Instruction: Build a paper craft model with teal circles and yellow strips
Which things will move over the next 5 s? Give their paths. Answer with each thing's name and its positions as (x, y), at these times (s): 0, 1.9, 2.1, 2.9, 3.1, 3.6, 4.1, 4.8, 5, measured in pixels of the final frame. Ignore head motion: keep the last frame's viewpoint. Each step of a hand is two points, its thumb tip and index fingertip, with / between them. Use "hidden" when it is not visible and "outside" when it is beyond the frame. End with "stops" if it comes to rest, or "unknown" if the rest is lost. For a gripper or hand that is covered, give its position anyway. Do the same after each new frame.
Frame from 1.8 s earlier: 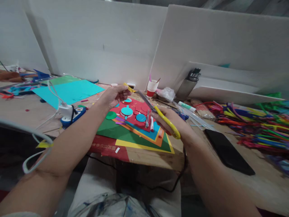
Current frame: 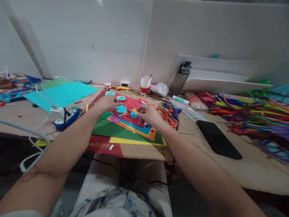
teal paper circle model: (121, 110) (131, 102) (133, 104) (130, 100) stops
blue hot glue gun: (174, 110) (171, 106) (174, 105) (172, 89) (169, 90) (162, 97) (159, 98) stops
left hand: (123, 105)/(117, 107) (132, 103)/(130, 101) (135, 104)/(132, 102) (132, 103)/(130, 98) (129, 101)/(128, 96) (129, 100)/(128, 96) (130, 100)/(128, 97) (130, 101)/(129, 99) (129, 101)/(129, 101)
right hand: (137, 115)/(137, 112) (170, 110)/(173, 112) (173, 110)/(176, 110) (167, 96)/(169, 95) (162, 102)/(165, 97) (157, 107)/(156, 100) (156, 109)/(154, 100) (156, 109)/(155, 100) (156, 111)/(154, 101)

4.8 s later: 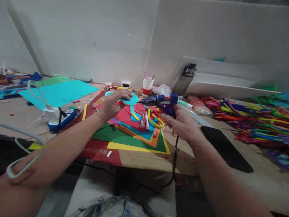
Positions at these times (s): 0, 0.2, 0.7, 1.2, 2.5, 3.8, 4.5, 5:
teal paper circle model: (130, 99) (130, 100) (126, 93) (125, 93) (127, 98) (131, 104) stops
blue hot glue gun: (165, 102) (164, 103) (177, 95) (183, 111) (181, 117) stops
short yellow paper strip: (136, 117) (136, 117) (136, 117) (136, 117) (134, 116) (142, 103) (138, 101) (138, 103)
left hand: (132, 103)/(130, 101) (131, 104)/(131, 104) (130, 97)/(126, 92) (129, 97)/(124, 90) (132, 101)/(128, 96) (132, 106)/(132, 103) (133, 109)/(132, 103) (134, 109)/(132, 104)
right hand: (160, 114)/(158, 103) (160, 115)/(158, 104) (172, 107)/(173, 100) (180, 113)/(183, 114) (137, 114)/(137, 117) (145, 104)/(145, 104) (146, 103)/(144, 104) (142, 106)/(140, 106)

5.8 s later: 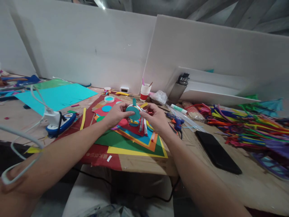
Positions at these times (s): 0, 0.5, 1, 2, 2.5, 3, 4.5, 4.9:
short yellow paper strip: (144, 107) (144, 108) (143, 113) (143, 114) (144, 108) stops
right hand: (140, 112)/(141, 108) (140, 112)/(139, 109) (137, 113)/(139, 107) (138, 115)/(137, 111) (138, 114)/(138, 110) (138, 114)/(140, 113) stops

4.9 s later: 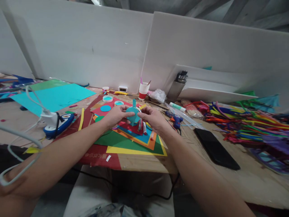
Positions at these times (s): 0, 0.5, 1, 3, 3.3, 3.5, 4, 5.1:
teal paper circle model: (133, 115) (133, 114) (132, 114) (129, 105) stops
blue hot glue gun: (176, 120) (176, 120) (176, 120) (181, 100) (168, 104) (159, 106) (155, 108) (154, 109)
short yellow paper strip: (143, 107) (142, 107) (142, 107) (136, 105) stops
left hand: (137, 113)/(135, 112) (136, 113)/(134, 111) (136, 113)/(134, 111) (126, 108)/(129, 108) (125, 108)/(128, 109) stops
right hand: (137, 113)/(140, 113) (138, 113)/(143, 107) (138, 111)/(144, 102) (172, 110)/(175, 104) unknown

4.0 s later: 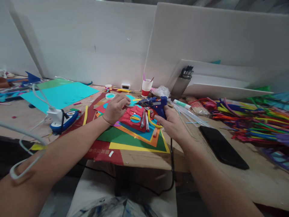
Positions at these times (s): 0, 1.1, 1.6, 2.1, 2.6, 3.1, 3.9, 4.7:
teal paper circle model: (130, 101) (131, 101) (132, 102) (124, 97) (125, 97) (125, 98) (128, 101) (134, 105)
blue hot glue gun: (158, 105) (156, 106) (155, 108) (182, 102) (180, 109) (179, 116) stops
short yellow paper strip: (135, 118) (135, 118) (135, 118) (135, 118) (135, 118) (135, 118) (142, 106) (140, 104)
left hand: (128, 104)/(129, 106) (129, 104)/(130, 108) (131, 107)/(132, 110) (125, 100)/(124, 97) (124, 100)/(124, 97) (124, 102)/(124, 98) (125, 103)/(127, 101) (129, 107)/(133, 107)
right hand: (154, 114)/(152, 104) (154, 115)/(152, 105) (155, 118)/(151, 109) (175, 109)/(176, 109) unknown

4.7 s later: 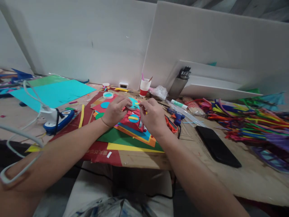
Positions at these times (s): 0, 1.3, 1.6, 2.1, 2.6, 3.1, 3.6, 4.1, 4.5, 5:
teal paper circle model: (133, 104) (134, 107) stops
short yellow paper strip: (139, 104) (132, 96) (131, 97) (128, 99) stops
left hand: (128, 107)/(131, 107) (135, 107)/(132, 102) (132, 99)/(132, 103) (130, 99)/(128, 102) (129, 99)/(127, 101) (130, 98)/(127, 101) (130, 98)/(126, 101) (130, 98)/(128, 101) (128, 95)/(129, 103) (131, 99)/(129, 103)
right hand: (142, 106)/(138, 107) (136, 108)/(141, 104) stops

